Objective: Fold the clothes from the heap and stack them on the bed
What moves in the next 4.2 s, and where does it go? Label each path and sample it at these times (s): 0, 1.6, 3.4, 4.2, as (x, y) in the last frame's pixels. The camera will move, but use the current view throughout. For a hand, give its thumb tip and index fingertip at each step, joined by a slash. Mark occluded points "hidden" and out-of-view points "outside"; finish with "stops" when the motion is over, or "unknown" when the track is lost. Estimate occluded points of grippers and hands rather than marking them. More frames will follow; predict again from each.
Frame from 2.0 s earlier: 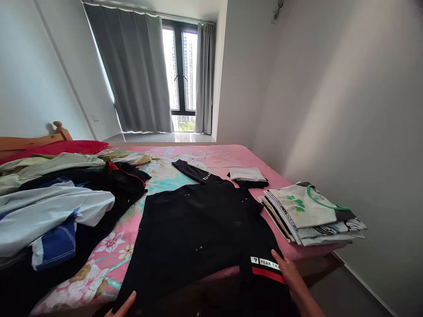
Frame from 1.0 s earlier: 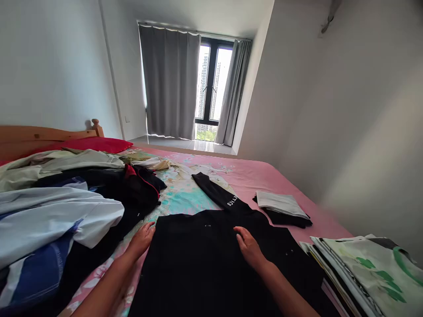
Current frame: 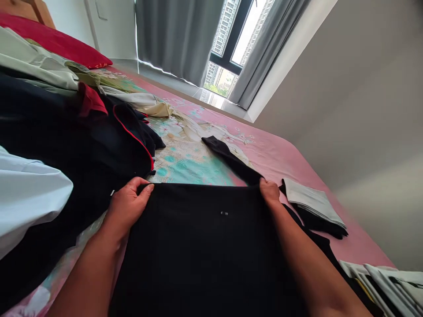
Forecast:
black long-sleeve jacket: (208, 251) (251, 282) outside (238, 305)
right hand: (256, 178)/(255, 187) outside/(381, 315) outside outside/(370, 314)

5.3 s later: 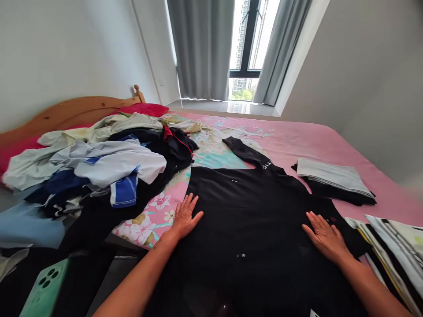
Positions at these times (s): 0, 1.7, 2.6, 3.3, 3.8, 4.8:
black long-sleeve jacket: (248, 233) (244, 223) (246, 229) (251, 238) (247, 232) hidden
right hand: (305, 226)/(306, 213) outside unknown

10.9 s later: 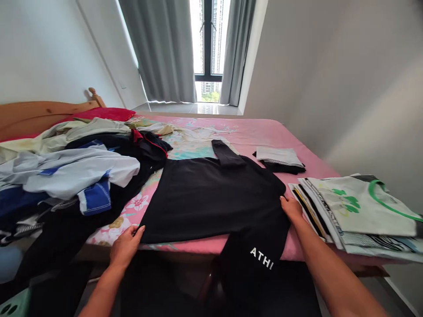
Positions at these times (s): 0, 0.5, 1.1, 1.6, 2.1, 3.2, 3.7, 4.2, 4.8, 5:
left hand: (143, 226)/(140, 231) (193, 212)/(191, 201) (171, 211)/(167, 202) (154, 204)/(152, 202) (159, 193)/(154, 198) unknown
right hand: (281, 196)/(281, 202) (254, 202)/(257, 193) (259, 208)/(263, 197) (258, 210)/(260, 200) (261, 219)/(265, 208) (246, 202)/(248, 192) (247, 202)/(248, 191) (246, 198)/(248, 187) (254, 189)/(257, 181) (266, 201)/(270, 192)

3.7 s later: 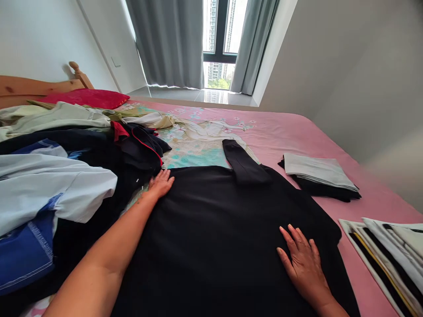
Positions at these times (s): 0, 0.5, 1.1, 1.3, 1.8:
black long-sleeve jacket: (225, 238) (225, 231) (224, 246) (227, 251) (234, 253)
left hand: (173, 179)/(171, 172) (188, 184)/(186, 175) (165, 285)/(167, 253) (145, 297)/(150, 262) (214, 287)/(211, 251)
right hand: (282, 250)/(282, 230) (281, 244)/(283, 224) (300, 239)/(301, 219) (319, 258)/(320, 237) (268, 262)/(270, 236)

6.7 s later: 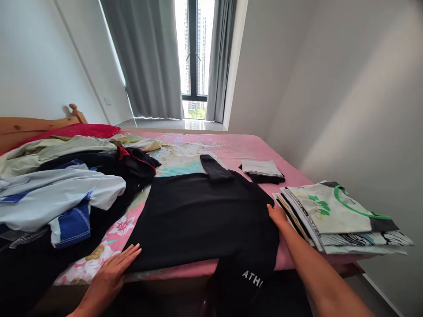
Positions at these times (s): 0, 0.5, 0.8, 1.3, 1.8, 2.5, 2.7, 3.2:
black long-sleeve jacket: (205, 218) (208, 222) (205, 229) (206, 226) (206, 222) stops
left hand: (122, 269)/(142, 250) (150, 244)/(160, 233) (184, 224)/(181, 210) (175, 208)/(169, 200) (172, 191)/(169, 186) (179, 192)/(174, 186) (190, 222)/(189, 208) (135, 269)/(137, 248)
right hand: (269, 205)/(271, 210) (260, 204)/(261, 201) (220, 212)/(222, 202) (218, 209)/(221, 199) (219, 211)/(221, 200) (218, 209)/(221, 199) (219, 209)/(222, 199) (270, 242)/(274, 230)

